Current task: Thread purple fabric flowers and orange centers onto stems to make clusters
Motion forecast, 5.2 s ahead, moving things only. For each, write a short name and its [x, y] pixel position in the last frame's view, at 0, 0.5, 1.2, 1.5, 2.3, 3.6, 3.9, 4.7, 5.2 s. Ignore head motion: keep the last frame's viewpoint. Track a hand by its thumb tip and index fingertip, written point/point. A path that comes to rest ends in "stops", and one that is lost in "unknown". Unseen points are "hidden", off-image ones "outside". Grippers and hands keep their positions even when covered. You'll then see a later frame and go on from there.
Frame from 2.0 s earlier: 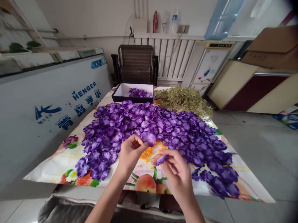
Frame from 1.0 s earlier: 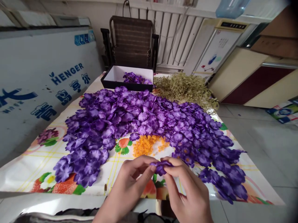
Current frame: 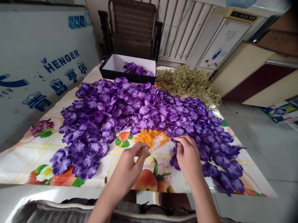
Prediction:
small purple fabric flower: [136, 130] [136, 130] [132, 133] [130, 137] [126, 138] [166, 154] [167, 153] [164, 145] [168, 146]
large purple fabric flower: hidden hidden hidden hidden [126, 145] [153, 169] [153, 167] [150, 162] [151, 158]
orange flower center: hidden hidden [182, 137] [180, 136] [180, 132] [188, 155] [185, 152] [186, 147] [186, 144]
left hand: [148, 147]/[151, 154] [139, 140]/[142, 145] [130, 135]/[131, 140] [126, 139]/[128, 132] [128, 135]/[125, 144] [168, 156]/[166, 165] [169, 157]/[167, 164] [162, 148]/[160, 158] [155, 156]/[153, 155]
right hand: [182, 146]/[173, 140] [175, 142]/[168, 140] [182, 140]/[179, 137] [182, 137]/[178, 136] [181, 134]/[178, 132] [187, 154]/[185, 157] [184, 150]/[185, 154] [184, 151]/[179, 151] [186, 145]/[186, 146]

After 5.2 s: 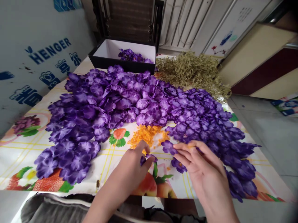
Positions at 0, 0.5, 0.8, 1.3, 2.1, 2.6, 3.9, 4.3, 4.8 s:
small purple fabric flower: [169, 147] [161, 154] [156, 147] [161, 152] [163, 151] [158, 153] [154, 149] [154, 149] [152, 147]
large purple fabric flower: [148, 160] [148, 162] [147, 172] [152, 168] hidden hidden hidden hidden hidden
orange flower center: [191, 145] [181, 148] [190, 149] hidden hidden hidden hidden hidden hidden
left hand: [154, 157]/[151, 156] [162, 156]/[163, 157] [154, 145]/[149, 163] [154, 145]/[156, 152] [160, 150]/[158, 144] [157, 150]/[156, 143] [154, 151]/[154, 139] [151, 148]/[150, 139] [155, 151]/[148, 151]
right hand: [191, 146]/[191, 147] [181, 151]/[183, 150] [189, 151]/[187, 152] [172, 148]/[169, 152] [184, 150]/[181, 151] [175, 159]/[166, 157] [172, 162]/[165, 160] [175, 159]/[167, 157] [180, 157]/[173, 156]

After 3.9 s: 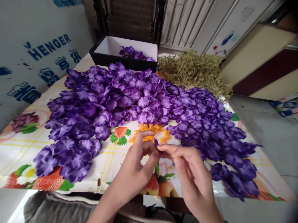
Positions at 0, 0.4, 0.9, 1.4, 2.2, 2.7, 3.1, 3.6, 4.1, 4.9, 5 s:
left hand: [157, 149]/[156, 137] [154, 146]/[153, 137] [158, 149]/[152, 149] [166, 154]/[156, 155] [166, 155]/[155, 154] [164, 155]/[153, 155] [164, 156]/[153, 154] [161, 152]/[153, 154] [162, 150]/[154, 152] stops
right hand: [176, 160]/[169, 158] [179, 158]/[171, 155] [185, 155]/[178, 154] [189, 155]/[185, 155] [186, 155]/[181, 155] [185, 156]/[179, 156] [184, 155]/[178, 156] [183, 154]/[178, 155] [183, 155]/[175, 155] [183, 155]/[175, 155] [183, 154]/[177, 155]

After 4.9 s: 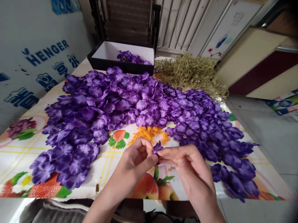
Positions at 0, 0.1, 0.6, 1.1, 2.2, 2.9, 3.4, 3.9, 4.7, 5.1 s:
small purple fabric flower: [158, 148] [158, 148] [159, 147] [158, 148] [149, 156] [168, 157] [160, 156] [164, 153] [188, 163] [162, 165]
large purple fabric flower: hidden hidden hidden hidden hidden hidden [124, 144] [130, 146] [174, 158] [162, 171]
small purple fabric flower: hidden hidden hidden hidden [144, 149] [129, 142] stops
small purple fabric flower: hidden hidden hidden hidden [151, 161] [158, 162] [156, 156] stops
orange flower center: hidden hidden hidden hidden hidden [188, 162] hidden hidden [200, 169] [170, 170]
left hand: [159, 153]/[153, 156] [159, 153]/[153, 156] [162, 153]/[157, 157] [160, 154]/[157, 161] [136, 149]/[137, 160] [159, 162]/[168, 162] [124, 147]/[125, 146] [128, 148]/[129, 139] [181, 163]/[178, 175] [163, 169]/[160, 185]
right hand: [180, 158]/[173, 158] [181, 157]/[175, 158] [184, 156]/[180, 158] [181, 160]/[174, 159] [170, 156]/[164, 159] [192, 160]/[187, 160] [170, 151]/[169, 153] [171, 153]/[168, 155] [199, 169]/[199, 169] [169, 171]/[167, 171]

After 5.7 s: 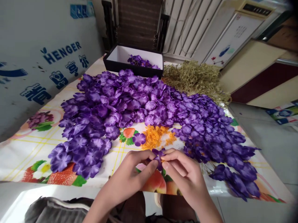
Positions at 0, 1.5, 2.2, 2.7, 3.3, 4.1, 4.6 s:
small purple fabric flower: [159, 156] [167, 169] [171, 166] [195, 150] hidden hidden hidden
large purple fabric flower: [158, 162] [170, 160] [170, 164] [195, 151] hidden hidden hidden
small purple fabric flower: [139, 139] [139, 139] [139, 139] [139, 138] [138, 140] [134, 144] [148, 153]
orange flower center: [162, 161] hidden hidden [193, 151] hidden hidden hidden
orange flower center: hidden hidden hidden hidden [174, 158] [175, 149] [175, 150]
left hand: [160, 162]/[160, 171] [163, 166]/[169, 165] [158, 165]/[162, 165] [137, 137]/[138, 131] [136, 138]/[135, 133] [133, 141]/[135, 136] [148, 148]/[155, 153]
right hand: [164, 162]/[163, 164] [176, 168]/[170, 175] [173, 164]/[169, 161] [201, 155]/[196, 144] [180, 162]/[175, 164] [173, 149]/[171, 150] [177, 156]/[170, 159]

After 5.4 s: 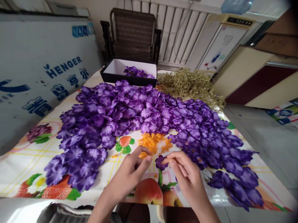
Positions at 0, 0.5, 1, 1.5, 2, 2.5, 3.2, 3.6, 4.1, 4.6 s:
small purple fabric flower: hidden hidden hidden hidden hidden hidden [164, 201] [170, 189] [164, 195] [139, 199]
small purple fabric flower: [161, 163] [156, 169] [178, 182] [185, 186] [179, 177] [163, 170] [182, 179] [188, 174] [184, 176] [161, 176]
orange flower center: [169, 160] [164, 162] [187, 189] [194, 191] [178, 181] [165, 173] hidden hidden hidden hidden
left hand: [151, 157]/[152, 160] [154, 166]/[150, 182] [179, 183]/[174, 201] [189, 187]/[183, 204] [173, 185]/[173, 197] [163, 177]/[159, 194] [188, 191]/[185, 204] [195, 186]/[193, 197] [193, 190]/[190, 199] [164, 189]/[157, 204]
right hand: [171, 161]/[167, 162] [167, 164]/[167, 168] [188, 188]/[190, 194] [193, 188]/[195, 195] [181, 182]/[178, 168] [168, 175]/[166, 176] [191, 183]/[187, 193] [204, 184]/[194, 184] [194, 188]/[191, 188] [164, 190]/[159, 186]

